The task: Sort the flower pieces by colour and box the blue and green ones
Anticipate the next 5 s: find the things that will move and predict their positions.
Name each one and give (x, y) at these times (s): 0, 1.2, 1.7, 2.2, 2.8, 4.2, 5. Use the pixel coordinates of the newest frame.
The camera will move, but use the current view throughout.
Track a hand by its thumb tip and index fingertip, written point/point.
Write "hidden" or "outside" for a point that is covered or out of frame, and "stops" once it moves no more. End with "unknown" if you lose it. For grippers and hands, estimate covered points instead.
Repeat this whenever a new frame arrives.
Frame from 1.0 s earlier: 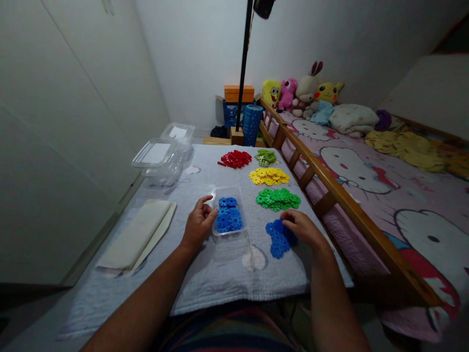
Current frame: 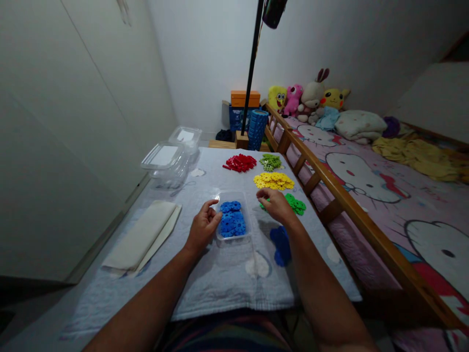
blue flower piece: hidden (283, 228) (279, 213) (230, 207) hidden hidden hidden
right hand: (259, 200)/(256, 199) (285, 229)/(285, 227) (281, 213)/(283, 210) (234, 204)/(230, 202) (284, 227)/(282, 224) (249, 201)/(244, 199) (275, 231)/(273, 231)

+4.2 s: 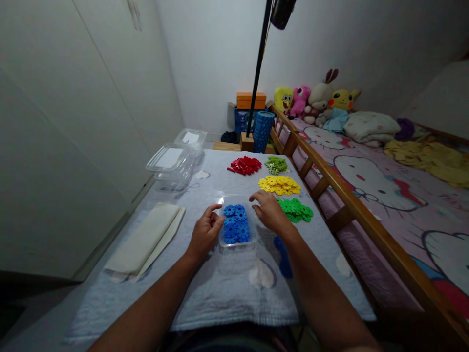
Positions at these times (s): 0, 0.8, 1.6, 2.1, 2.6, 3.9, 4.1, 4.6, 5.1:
pile of blue flower pieces: (283, 254) (283, 254) (283, 254) (283, 254) (287, 255) (279, 236) (276, 235) (281, 242) (281, 242)
blue flower piece: hidden (279, 240) (263, 218) hidden hidden hidden hidden hidden hidden
blue flower piece: hidden hidden hidden hidden hidden hidden (268, 232) (267, 218) (241, 207)
right hand: (254, 206)/(248, 203) (280, 238)/(279, 238) (263, 212)/(262, 211) (254, 205)/(249, 202) (280, 262)/(277, 235) (274, 241)/(275, 231) (268, 238)/(269, 232) (269, 220)/(264, 220) (243, 206)/(241, 206)

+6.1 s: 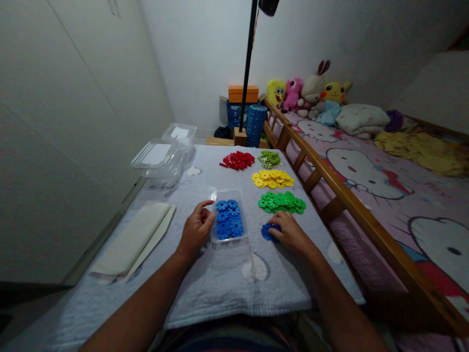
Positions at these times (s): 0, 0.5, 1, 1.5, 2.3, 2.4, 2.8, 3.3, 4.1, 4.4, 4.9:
blue flower piece: (268, 229) (232, 207) hidden hidden hidden hidden hidden hidden hidden hidden hidden
blue flower piece: hidden hidden hidden (277, 228) (242, 209) (234, 208) hidden hidden hidden hidden hidden
blue flower piece: hidden hidden hidden hidden hidden hidden hidden (280, 229) (256, 213) (234, 215) hidden
right hand: (271, 230)/(267, 228) (238, 209)/(236, 208) (259, 204)/(255, 203) (281, 235)/(276, 226) (245, 207)/(243, 208) (239, 208)/(236, 209) (262, 207)/(257, 207) (285, 234)/(279, 227) (258, 219)/(254, 209) (236, 222)/(234, 208) (272, 225)/(267, 217)

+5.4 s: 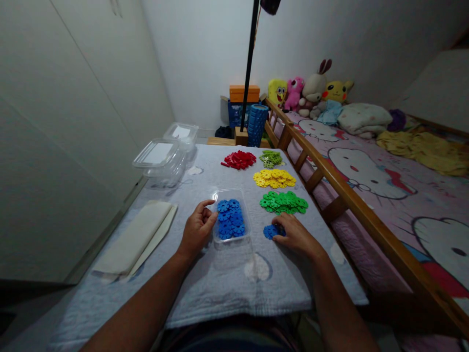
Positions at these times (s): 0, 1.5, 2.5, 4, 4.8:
blue flower piece: hidden (287, 234) (232, 208) hidden hidden
blue flower piece: (269, 232) (269, 232) hidden (266, 215) hidden
left hand: (217, 213)/(215, 203) (217, 213)/(216, 203) (215, 212)/(215, 203) (202, 209)/(197, 197) (210, 217)/(202, 202)
right hand: (277, 235)/(273, 228) (287, 241)/(281, 232) (232, 212)/(232, 207) (260, 218)/(258, 216) (248, 202)/(246, 202)

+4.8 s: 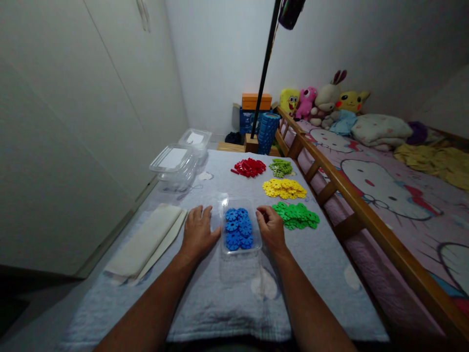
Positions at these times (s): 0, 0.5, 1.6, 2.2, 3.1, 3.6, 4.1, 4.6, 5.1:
clear plastic lid: (210, 209) (209, 209) (218, 183) (239, 221) (239, 224) stops
left hand: (219, 224)/(211, 209) (218, 227)/(217, 227) (206, 207)/(206, 212) (225, 221)/(221, 233) (230, 235)/(217, 246) (224, 227)/(218, 236) (210, 223)/(211, 212) (207, 236)/(201, 229) (207, 228)/(198, 227)
right hand: (258, 213)/(256, 212) (261, 213)/(258, 216) (265, 212)/(264, 209) (259, 218)/(258, 206) (257, 230)/(253, 210) (257, 230)/(254, 208) (255, 226)/(256, 207) stops

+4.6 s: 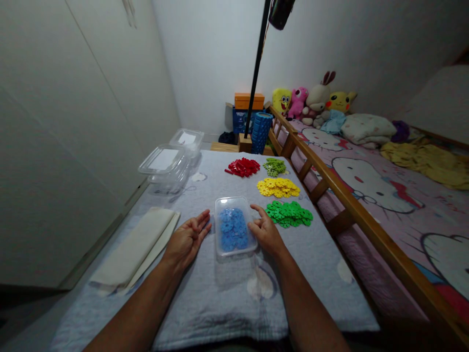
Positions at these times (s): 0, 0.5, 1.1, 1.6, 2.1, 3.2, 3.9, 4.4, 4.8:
clear plastic box: (234, 230) (234, 230) (234, 230) (239, 229) (239, 231) (277, 231) (324, 241) (329, 243) (332, 243)
clear plastic lid: (234, 226) (234, 225) (234, 225) (239, 225) (238, 227) (277, 228) (326, 237) (331, 239) (334, 239)
left hand: (201, 238)/(194, 232) (201, 231)/(192, 229) (222, 229)/(217, 223) (231, 238)/(225, 237) (216, 215)/(212, 211) (257, 212)/(252, 212) (321, 247)/(310, 245) (326, 247)/(315, 245) (308, 250)/(302, 244)
right hand: (249, 224)/(249, 207) (249, 223)/(249, 209) (247, 223)/(247, 214) (256, 221)/(255, 208) (258, 232)/(263, 219) (304, 239)/(308, 243) (347, 257)/(352, 261) (327, 252)/(335, 239) (325, 252)/(332, 239)

